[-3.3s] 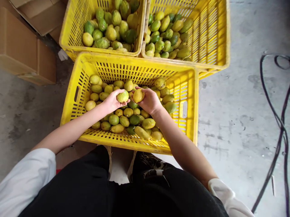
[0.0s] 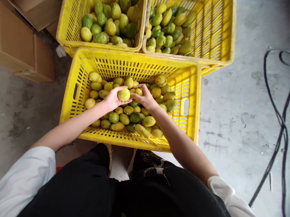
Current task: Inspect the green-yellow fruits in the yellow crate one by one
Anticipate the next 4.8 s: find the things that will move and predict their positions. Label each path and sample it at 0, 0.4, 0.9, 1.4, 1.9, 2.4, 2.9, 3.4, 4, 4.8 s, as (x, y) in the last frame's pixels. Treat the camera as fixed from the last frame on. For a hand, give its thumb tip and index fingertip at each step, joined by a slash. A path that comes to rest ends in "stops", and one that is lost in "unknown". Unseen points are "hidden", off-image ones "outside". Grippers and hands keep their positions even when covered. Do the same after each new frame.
left hand: (124, 88)/(126, 87) (132, 92)/(128, 88) (128, 89)/(130, 88) (131, 88)/(132, 91) (132, 87)/(131, 91) (122, 86)/(127, 87) (127, 85)/(125, 88) (121, 84)/(126, 85) (124, 87)/(124, 89) (119, 84)/(122, 87)
right hand: (127, 94)/(135, 89) (132, 88)/(140, 88) (129, 90)/(139, 88) (137, 86)/(136, 86) (133, 88)/(136, 87) (141, 84)/(140, 83) (134, 87)/(141, 88) (141, 84)/(138, 87) (137, 84)/(139, 89) (145, 85)/(144, 86)

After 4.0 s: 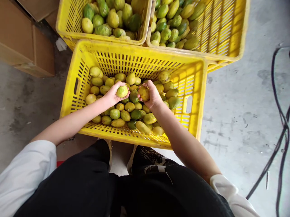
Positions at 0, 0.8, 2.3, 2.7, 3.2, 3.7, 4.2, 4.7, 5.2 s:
blemished yellow lemon: (144, 93) (146, 89) (145, 89) (145, 89) (145, 92) (149, 87) (142, 94) (144, 93) (148, 91)
left hand: (126, 83)/(125, 84) (121, 79)/(124, 82) (120, 81)/(127, 81) (123, 77)/(129, 81) (124, 80)/(130, 85) (124, 81)/(130, 84) (123, 81)/(127, 84) (124, 80)/(129, 83) (128, 82)/(128, 84)
right hand: (139, 80)/(141, 85) (148, 80)/(147, 82) (147, 82)/(145, 81) (141, 80)/(142, 83) (141, 80)/(142, 84) (147, 76)/(146, 80) (136, 86)/(140, 87) (141, 84)/(143, 86) (143, 80)/(146, 82)

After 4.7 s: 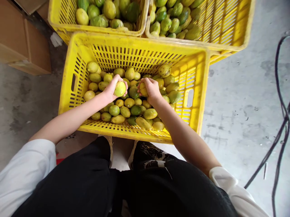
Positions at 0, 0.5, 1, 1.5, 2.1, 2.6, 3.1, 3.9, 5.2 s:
round green-yellow lemon: (120, 89) (126, 87) (121, 91) (128, 84) (121, 90) (126, 87) (122, 93) (124, 87) (121, 86)
blemished yellow lemon: (144, 89) (148, 85) (145, 90) (143, 78) (146, 85) (148, 82) (147, 83) (146, 85) (142, 87)
left hand: (123, 75)/(127, 78) (127, 77)/(127, 79) (128, 83)/(126, 85) (124, 77)/(130, 76) (127, 79)/(125, 83) (125, 73)/(130, 79) (129, 80)/(124, 85) (128, 79)/(128, 81) (123, 75)/(124, 79)
right hand: (140, 79)/(142, 80) (142, 75)/(145, 76) (140, 81)/(142, 81) (149, 70)/(147, 68) (143, 77)/(145, 76) (149, 73)/(148, 74) unknown

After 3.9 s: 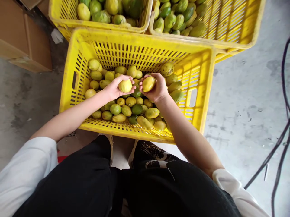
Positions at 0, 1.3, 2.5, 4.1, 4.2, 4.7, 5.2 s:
round green-yellow lemon: (126, 86) (122, 84) (122, 88) (126, 84) (125, 84) (111, 39) hidden
blemished yellow lemon: (149, 84) (145, 85) (131, 94) (158, 31) (158, 29) hidden hidden
left hand: (130, 77)/(130, 79) (125, 73)/(126, 77) (131, 82)/(126, 83) (124, 90)/(126, 80) (124, 89)/(125, 80) (116, 46)/(110, 26) unknown
right hand: (150, 73)/(148, 74) (139, 73)/(144, 78) (128, 99)/(127, 90) (160, 30)/(157, 28) (163, 30)/(157, 27) (155, 29)/(160, 26) (156, 24)/(156, 35)

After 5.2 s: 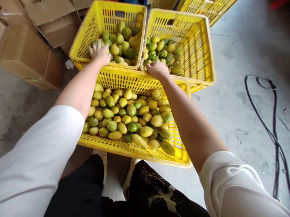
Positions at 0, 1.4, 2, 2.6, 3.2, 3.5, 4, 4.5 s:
small yellow-green lemon: hidden hidden hidden hidden (115, 110) (120, 102) (121, 99) (124, 97)
oblong pale yellow lemon: hidden hidden hidden hidden hidden (137, 94) (142, 106) (146, 99)
right hand: (146, 64)/(147, 70) (129, 96)/(121, 93) (118, 93)/(113, 91) (112, 90)/(112, 89) (115, 96)/(115, 89) (127, 96)/(134, 91) (137, 97)/(139, 99) (146, 96)/(144, 96)

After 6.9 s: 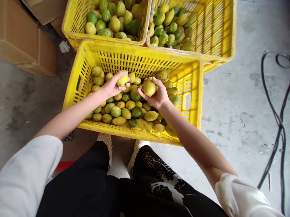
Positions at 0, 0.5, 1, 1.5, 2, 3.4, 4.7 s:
small yellow-green lemon: (122, 80) (124, 80) (122, 87) (125, 86) (125, 89) (127, 89) (124, 84)
oblong pale yellow lemon: (149, 88) (147, 85) (146, 91) (147, 90) (143, 91) (149, 89) (149, 89)
left hand: (129, 71)/(126, 75) (121, 73)/(126, 72) (127, 79)/(125, 81) (126, 79)/(126, 81) (126, 81)/(129, 83) (131, 82)/(133, 88) (122, 78)/(127, 78)
right hand: (150, 75)/(147, 80) (151, 79)/(149, 78) (147, 80)/(146, 82) (143, 85)/(146, 85) (146, 81)/(142, 84) (152, 81)/(145, 87) (154, 79)/(146, 79)

